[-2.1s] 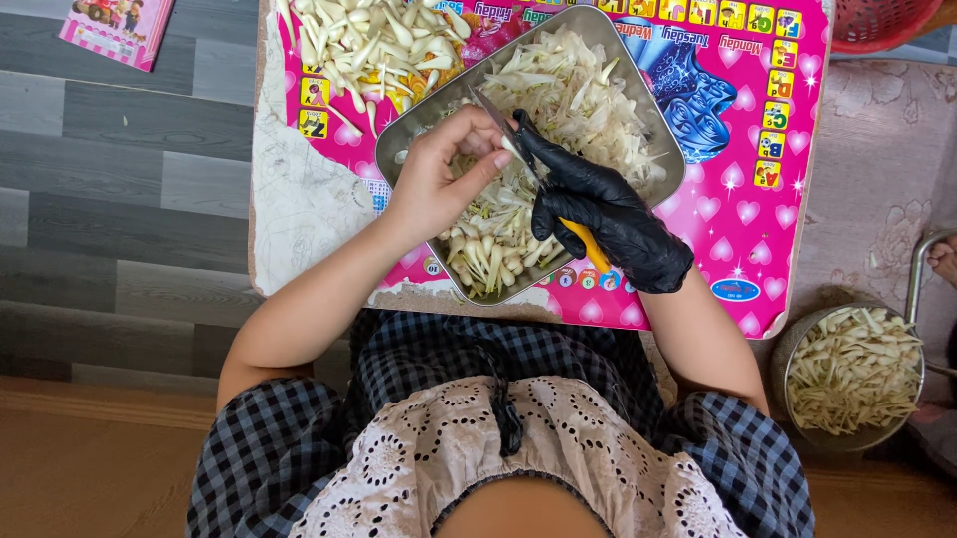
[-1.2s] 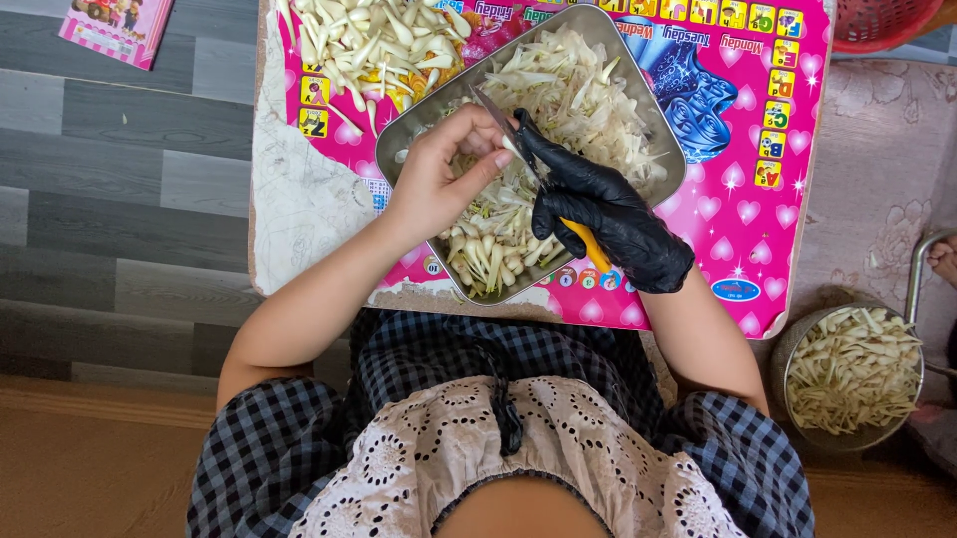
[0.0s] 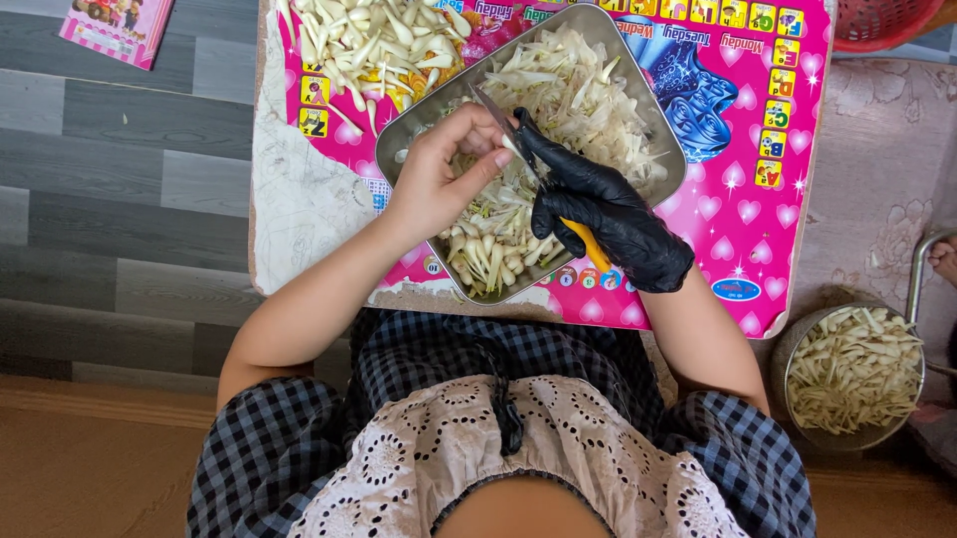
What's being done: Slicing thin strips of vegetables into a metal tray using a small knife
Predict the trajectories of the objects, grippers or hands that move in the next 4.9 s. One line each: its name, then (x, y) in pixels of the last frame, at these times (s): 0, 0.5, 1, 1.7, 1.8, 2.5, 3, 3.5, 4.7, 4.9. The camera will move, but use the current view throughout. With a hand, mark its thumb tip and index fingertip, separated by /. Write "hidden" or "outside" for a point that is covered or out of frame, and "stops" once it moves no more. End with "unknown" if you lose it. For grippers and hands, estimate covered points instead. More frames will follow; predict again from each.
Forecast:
small knife with yellow handle: (540, 178) (582, 137) (553, 161) (544, 161) (543, 162) (559, 177) (556, 162) (559, 166) (548, 168) (545, 168)
white scallion bulb: (510, 145) (510, 126) (509, 126) (340, 1) (349, 3) hidden hidden hidden hidden hidden
short white scallion bulb: hidden hidden hidden (432, 166) (432, 166) (432, 166) (448, 154) (465, 141) (492, 129) (491, 132)
left hand: (509, 153)/(507, 139) (502, 148)/(493, 126) (499, 150)/(496, 128) (343, 9)/(324, 10) (352, 11)/outside (408, 83)/(438, 80) (444, 155)/(447, 156) (469, 153)/(482, 142) (491, 141)/(506, 98) (499, 151)/(498, 126)
right hand: (545, 203)/(522, 139) (581, 159)/(581, 79) (562, 184)/(544, 119) (556, 190)/(538, 129) (555, 190)/(534, 128) (543, 196)/(518, 127) (549, 181)/(523, 122) (554, 180)/(526, 123) (552, 188)/(535, 126) (551, 191)/(531, 123)

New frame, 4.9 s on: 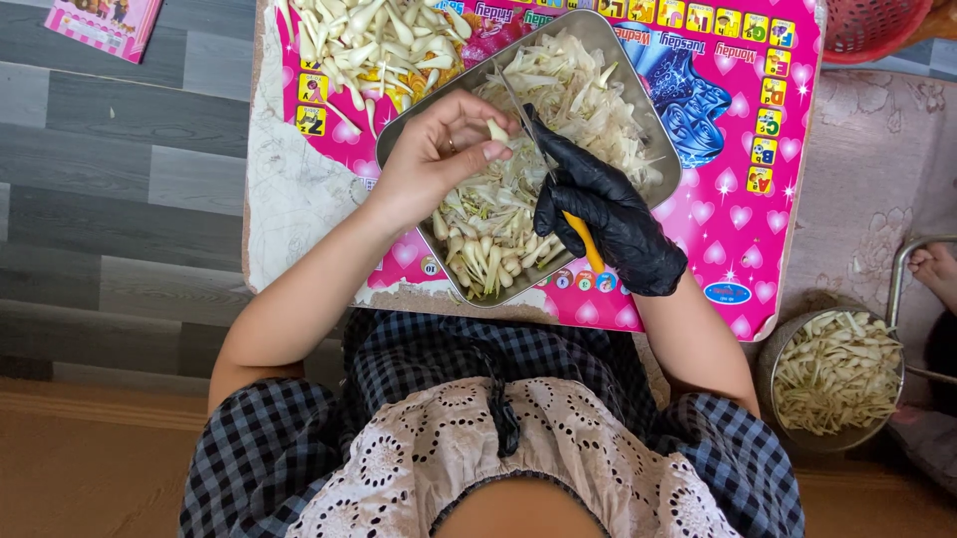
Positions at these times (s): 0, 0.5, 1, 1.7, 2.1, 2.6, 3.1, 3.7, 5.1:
small knife with yellow handle: (549, 169) (532, 189) (537, 185) (537, 186) (536, 192) (537, 186) (545, 173) (535, 186) (538, 186)
short white scallion bulb: (496, 131) (503, 147) (506, 148) (507, 153) (506, 148) (506, 151) (507, 139) (504, 147) (507, 150)
left hand: (503, 151)/(503, 126) (511, 159)/(502, 134) (512, 169)/(502, 140) (514, 173)/(498, 145) (510, 165)/(502, 138) (511, 171)/(501, 143) (509, 156)/(512, 122) (508, 167)/(498, 140) (508, 163)/(502, 143)
right hand: (556, 192)/(534, 123) (542, 211)/(521, 129) (544, 202)/(520, 131) (549, 208)/(519, 137) (540, 211)/(521, 132) (544, 206)/(518, 134) (554, 192)/(533, 113) (545, 205)/(519, 133) (549, 201)/(517, 138)

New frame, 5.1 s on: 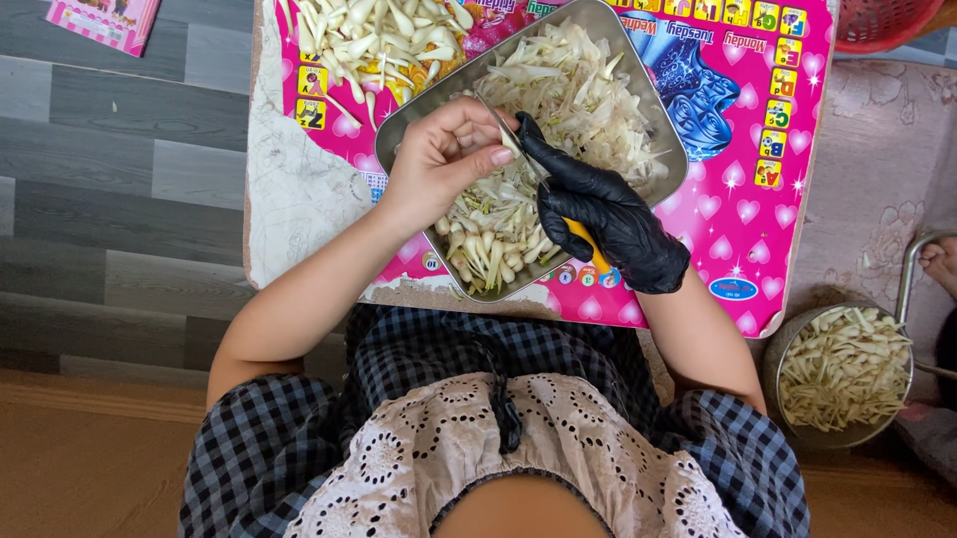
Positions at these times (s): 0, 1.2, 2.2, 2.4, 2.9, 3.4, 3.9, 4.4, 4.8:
small knife with yellow handle: (540, 179) (538, 189) (549, 162) (549, 165) (558, 152) (546, 157) (548, 157) stops
short white scallion bulb: (508, 142) (496, 149) (503, 131) (498, 130) (467, 102) hidden hidden hidden hidden
left hand: (510, 156)/(504, 135) (513, 165)/(501, 142) (500, 150)/(505, 118) (504, 147)/(502, 123) (472, 114)/(469, 70) outside/(329, 9) outside (367, 6)/(381, 7) (486, 116)/(488, 125)
right hand: (551, 194)/(520, 130) (550, 205)/(514, 141) (556, 181)/(535, 106) (554, 184)/(529, 109) (559, 167)/(545, 94) (547, 172)/(533, 97) (549, 172)/(532, 100) (549, 171)/(538, 96) (556, 172)/(542, 101)

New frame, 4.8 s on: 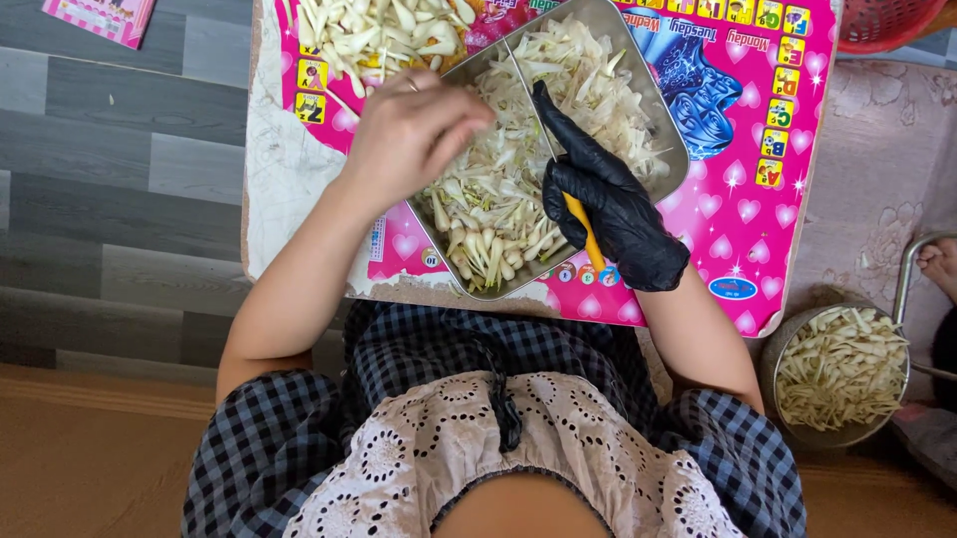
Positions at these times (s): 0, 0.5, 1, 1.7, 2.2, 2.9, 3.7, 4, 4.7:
small knife with yellow handle: (552, 152) (552, 153) (552, 153) (551, 154) (552, 153) (529, 180) (545, 186) (543, 184) (532, 185)
scallion bulb with root end: hidden hidden hidden (502, 264) (515, 182) (514, 139) (507, 146) (505, 149) (499, 164)
left hand: (485, 116)/(486, 125) (497, 243)/(517, 243) (487, 268)/(494, 243) (492, 268)/(507, 255) (517, 200)/(530, 186) (507, 154)/(489, 146) (504, 156)/(516, 125) (495, 159)/(505, 140) (501, 173)/(496, 168)
right hand: (555, 173)/(541, 100) (549, 167)/(532, 127) (546, 169)/(530, 132) (546, 169)/(529, 129) (547, 169)/(532, 122) (533, 209)/(535, 120) (526, 207)/(530, 136) (521, 207)/(524, 141) (516, 202)/(520, 148)

